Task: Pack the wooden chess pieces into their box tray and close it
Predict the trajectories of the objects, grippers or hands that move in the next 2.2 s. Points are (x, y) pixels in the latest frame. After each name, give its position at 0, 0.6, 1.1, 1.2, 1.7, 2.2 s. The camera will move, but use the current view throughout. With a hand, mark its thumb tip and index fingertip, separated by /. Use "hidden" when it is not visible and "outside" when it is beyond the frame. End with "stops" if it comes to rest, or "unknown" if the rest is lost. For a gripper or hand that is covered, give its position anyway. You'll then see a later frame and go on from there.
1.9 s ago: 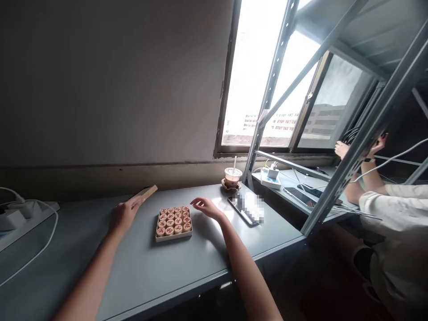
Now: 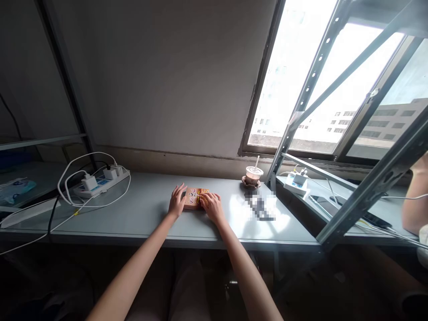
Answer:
left hand: (187, 196)/(189, 188) (196, 197)/(203, 196) (200, 203)/(205, 196) (198, 203)/(204, 195) (198, 205)/(206, 193) (197, 204)/(204, 196)
right hand: (202, 199)/(200, 195) (206, 197)/(201, 197) (209, 196)/(205, 195) (213, 193)/(209, 192) (208, 194)/(206, 192) (204, 199)/(199, 196)

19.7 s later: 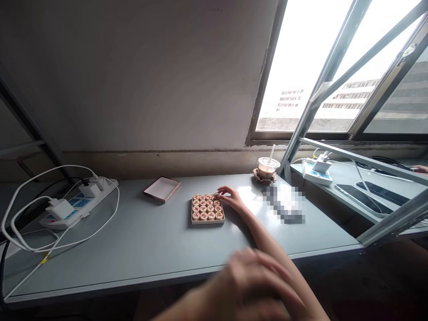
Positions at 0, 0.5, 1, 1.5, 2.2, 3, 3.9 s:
round wooden chess piece: (216, 197) (216, 197) (219, 198) (227, 196) (232, 192) (239, 188) (239, 188)
round wooden chess piece: (219, 215) (219, 215) (219, 215) (219, 215) (219, 215) (219, 215) (226, 196)
left hand: (257, 264)/(266, 261) (187, 193)/(191, 192) (191, 198)/(194, 197) (192, 199)/(195, 196) stops
right hand: (219, 195)/(219, 191) (223, 192)/(222, 189) (218, 203)/(219, 200) (227, 196)/(231, 195) (224, 205)/(224, 203) (220, 219)/(217, 212) (225, 199)/(223, 188)

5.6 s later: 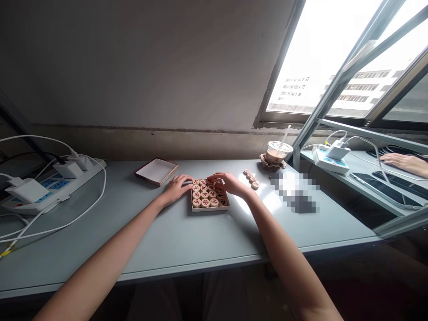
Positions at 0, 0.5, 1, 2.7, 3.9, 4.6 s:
round wooden chess piece: (211, 182) (233, 175) (244, 173) stops
round wooden chess piece: (213, 189) (213, 189) (212, 187) hidden (248, 176) (248, 176)
round wooden chess piece: hidden hidden hidden (213, 196) (213, 193) (219, 187)
right hand: (216, 184)/(206, 181) (232, 174)/(231, 173) (215, 191)/(206, 187) (244, 177)/(246, 167) (216, 198)/(210, 192) (220, 195)/(217, 189)

